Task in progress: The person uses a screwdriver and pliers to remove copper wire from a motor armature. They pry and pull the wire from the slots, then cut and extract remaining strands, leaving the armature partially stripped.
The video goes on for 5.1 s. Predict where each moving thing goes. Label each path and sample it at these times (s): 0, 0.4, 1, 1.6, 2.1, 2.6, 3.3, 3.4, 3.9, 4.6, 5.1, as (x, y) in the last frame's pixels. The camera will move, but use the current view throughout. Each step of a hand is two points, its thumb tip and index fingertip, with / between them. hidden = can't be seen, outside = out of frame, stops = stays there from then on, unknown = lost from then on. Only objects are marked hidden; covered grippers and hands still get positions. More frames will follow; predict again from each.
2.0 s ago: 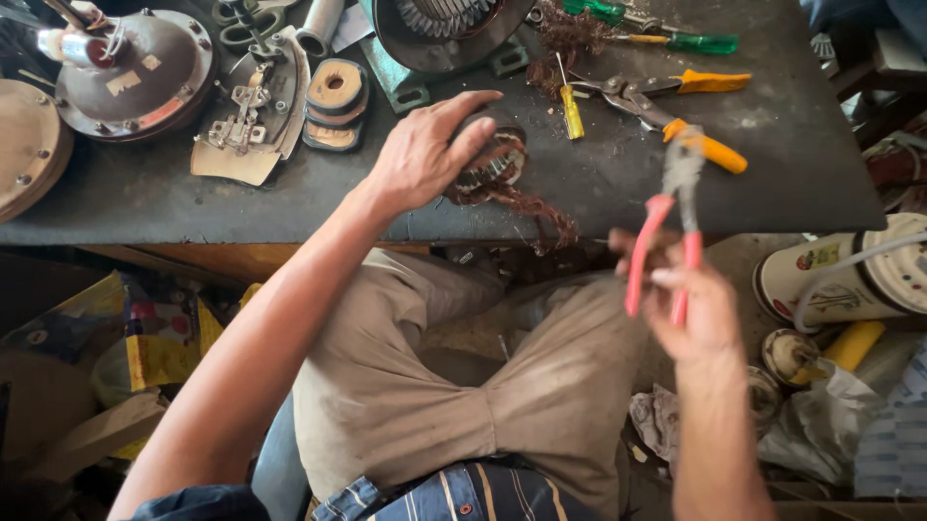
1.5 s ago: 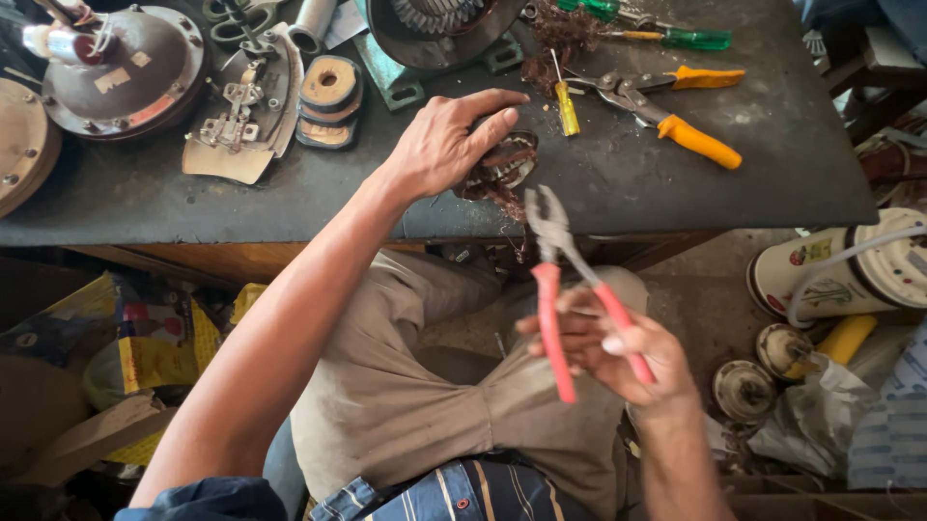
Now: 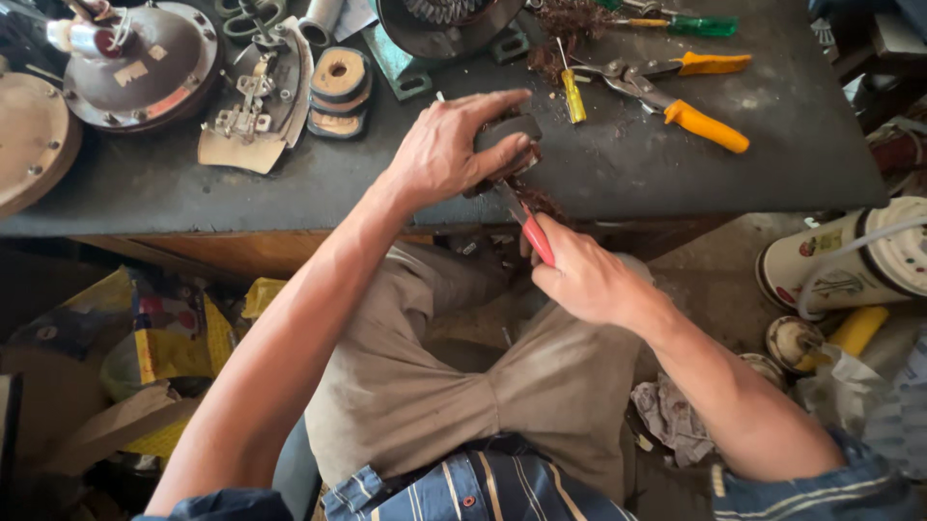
red-handled pliers: (530, 227) (508, 216) (521, 220) (513, 221) (513, 224) (513, 231) (514, 242) (509, 233) (511, 227) (520, 217) (507, 226)
left hand: (524, 141)/(524, 90) (517, 107)/(514, 78) (531, 111)/(518, 95) (532, 123)/(519, 101) (537, 124)/(526, 104) (538, 117)/(529, 97) (530, 121)/(519, 106) (533, 125)/(523, 106) (535, 126)/(525, 107) (544, 97)/(521, 82) (525, 101)/(511, 88)
right hand: (543, 266)/(533, 243) (529, 252)/(488, 213) (568, 257)/(529, 233) (557, 262)/(522, 240) (534, 271)/(503, 228) (531, 278)/(529, 239) (549, 284)/(515, 260) (543, 275)/(512, 249) (532, 271)/(518, 245) (535, 266)/(524, 238) (526, 253)/(495, 244)

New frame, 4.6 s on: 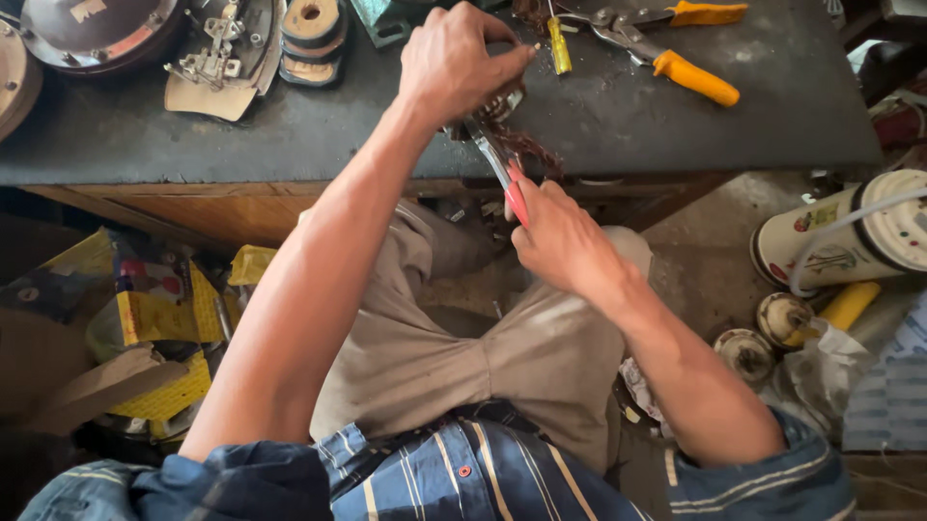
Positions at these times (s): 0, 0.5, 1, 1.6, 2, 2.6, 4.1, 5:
red-handled pliers: (507, 179) (494, 188) (500, 199) (504, 199) (494, 206) (479, 210) (487, 218) (495, 227)
motor armature with copper windings: (482, 93) (472, 96) (479, 107) (479, 109) (469, 105) (467, 107) (478, 119) (477, 111)
left hand: (533, 51)/(510, 37) (512, 54)/(499, 42) (515, 80)/(508, 61) (511, 70)/(502, 58) (505, 64)/(490, 58) (500, 69)/(489, 59) (518, 94)/(507, 79) (518, 76)/(500, 63)
right hand: (522, 230)/(511, 201) (512, 215)/(481, 207) (532, 240)/(506, 222) (502, 249)/(499, 240) (503, 247)/(510, 225) (485, 268)/(474, 244) (498, 279)/(503, 268) (508, 288)/(501, 282)

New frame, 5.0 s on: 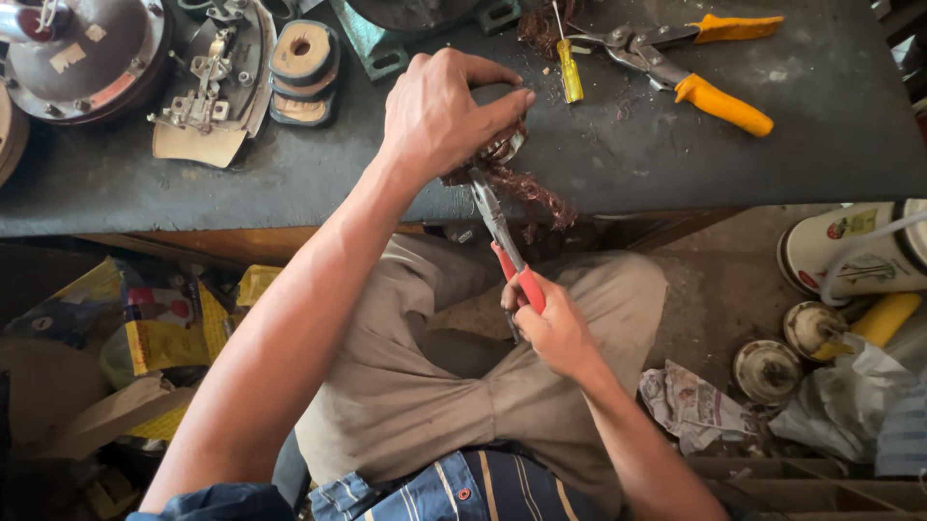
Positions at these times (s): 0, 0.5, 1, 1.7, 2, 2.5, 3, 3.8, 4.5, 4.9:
red-handled pliers: (505, 249) (510, 261) (507, 254) (500, 249) (506, 244) (504, 246) (507, 271) (491, 239) (533, 204) (517, 219)
left hand: (527, 99)/(508, 82) (534, 113)/(514, 92) (537, 119)/(520, 98) (523, 89)/(504, 80) (517, 87)/(496, 78) (508, 80)/(495, 74) (512, 106)/(505, 44) (519, 134)/(508, 101) (515, 85)/(493, 71) (512, 88)/(492, 78)
right hand: (520, 312)/(511, 306) (531, 323)/(509, 312) (540, 313)/(495, 280) (509, 314)/(505, 301) (522, 291)/(517, 282) (522, 300)/(512, 289) (553, 351)/(534, 332) (500, 297)/(497, 274) (554, 238)/(553, 228) (525, 252)/(540, 244)

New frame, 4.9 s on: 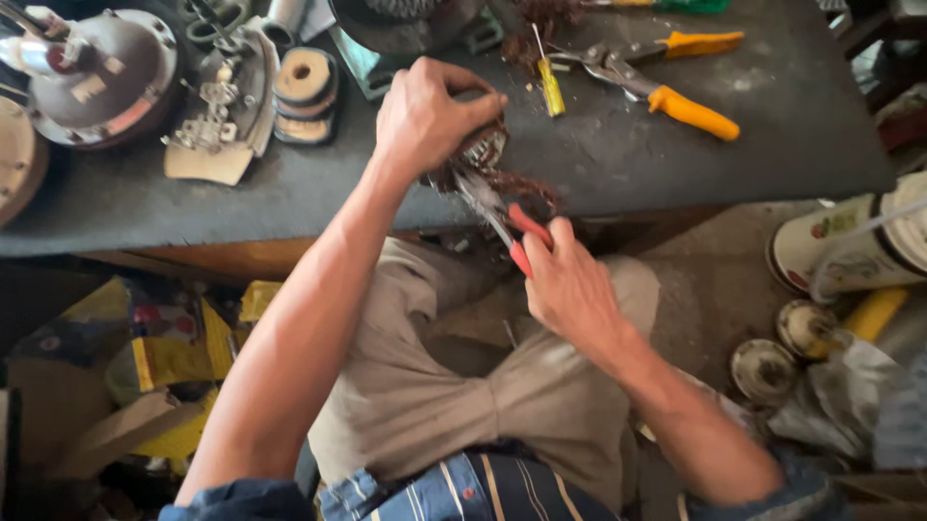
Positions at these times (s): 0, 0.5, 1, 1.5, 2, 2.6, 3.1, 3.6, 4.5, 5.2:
red-handled pliers: (510, 227) (486, 248) (484, 266) (497, 254) (496, 254) (512, 233) (505, 252) (506, 259) (499, 246) (489, 254)
motor armature with copper windings: (463, 140) (465, 152) (468, 153) (469, 155) (470, 155) (465, 143) (469, 151) (475, 161) (461, 148) (466, 155)
left hand: (499, 104)/(481, 95) (498, 125)/(485, 110) (497, 128)/(479, 93) (503, 133)/(484, 105) (512, 138)/(497, 113) (500, 101)/(484, 91) (503, 121)/(493, 105) (512, 146)/(504, 120) (493, 109)/(485, 97) (500, 127)/(492, 109)
right hand: (519, 258)/(532, 249) (509, 310)/(497, 294) (520, 333)/(488, 306) (536, 309)/(514, 291) (513, 314)/(507, 293) (537, 280)/(534, 248) (530, 314)/(512, 301) (538, 306)/(524, 293) (518, 298)/(508, 281) (521, 319)/(482, 274)

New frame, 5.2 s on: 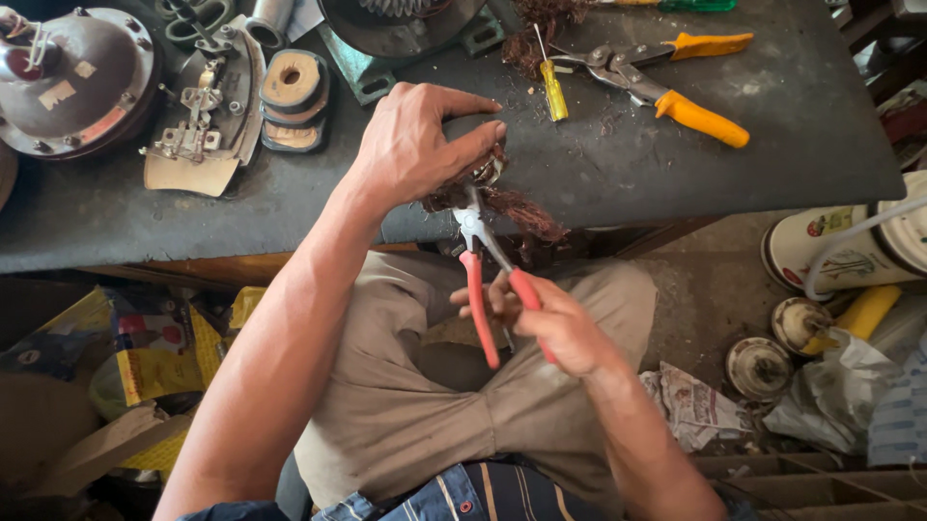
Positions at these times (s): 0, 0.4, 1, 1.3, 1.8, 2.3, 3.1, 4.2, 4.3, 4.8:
red-handled pliers: (488, 260) (486, 257) (488, 254) (500, 248) (499, 241) (487, 262) (491, 268) (499, 293) (500, 289) (555, 316)
motor armature with copper windings: (463, 159) (466, 162) (476, 159) (477, 157) (464, 136) (463, 156) (470, 169) (465, 167) (466, 165) (474, 167)
tangled clump of copper wire: hidden hidden (521, 220) (520, 220) (515, 198) (518, 218) (519, 233) (522, 241) stops
left hand: (499, 131)/(491, 111) (503, 141)/(494, 116) (521, 149)/(504, 123) (524, 137)/(505, 114) (521, 101)/(497, 85) (506, 131)/(491, 105) (511, 155)/(498, 126) (500, 135)/(491, 111) (503, 139)/(493, 115) (519, 150)/(509, 125)
right hand: (521, 327)/(481, 281) (517, 316)/(502, 297) (501, 316)/(501, 293) (518, 299)/(512, 284) (507, 267)/(508, 240) (500, 316)/(493, 298) (510, 328)/(510, 310) (515, 357)/(502, 342) (514, 358)/(506, 346) (587, 393)/(575, 386)

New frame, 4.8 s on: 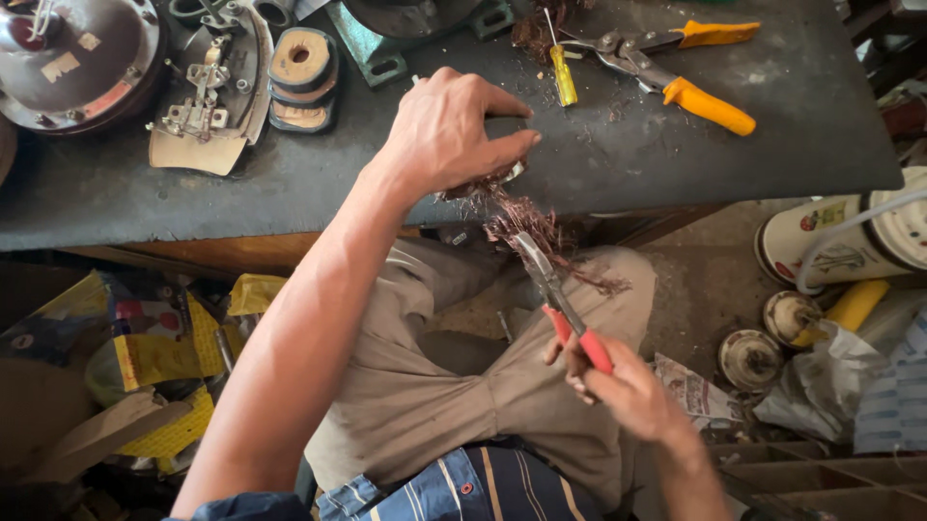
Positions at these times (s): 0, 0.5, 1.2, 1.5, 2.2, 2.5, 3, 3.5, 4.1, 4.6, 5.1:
red-handled pliers: (559, 304) (599, 219) (573, 167) (727, 172) (640, 81) (649, 71) (614, 81) (614, 81) (613, 73) (638, 88) (641, 127)
motor armature with copper windings: (481, 153) (469, 140) (440, 96) (438, 93) (425, 88) (430, 93) (433, 89) (435, 71) (432, 96) (437, 125) (444, 126)
tangled clump of copper wire: (529, 229) (557, 152) (534, 104) (701, 101) outside outside outside outside outside outside (616, 33)
left hand: (527, 137)/(516, 112) (503, 88)/(491, 80) (466, 52)/(435, 13) (461, 44)/(424, 6) (446, 35)/outside (446, 40)/outside (453, 37)/outside (486, 10)/outside (474, 33)/outside (461, 82)/(424, 20) (468, 84)/(418, 39)
right hand: (587, 381)/(576, 374) (633, 276)/(625, 268) (611, 220)/(600, 213) (746, 226)/(740, 218) (712, 101)/(626, 96) (652, 110)/(624, 109) (508, 220)/(498, 161) (485, 213)/(482, 159) (591, 157)/(609, 116) (641, 131)/(654, 124) (689, 203)/(675, 183)

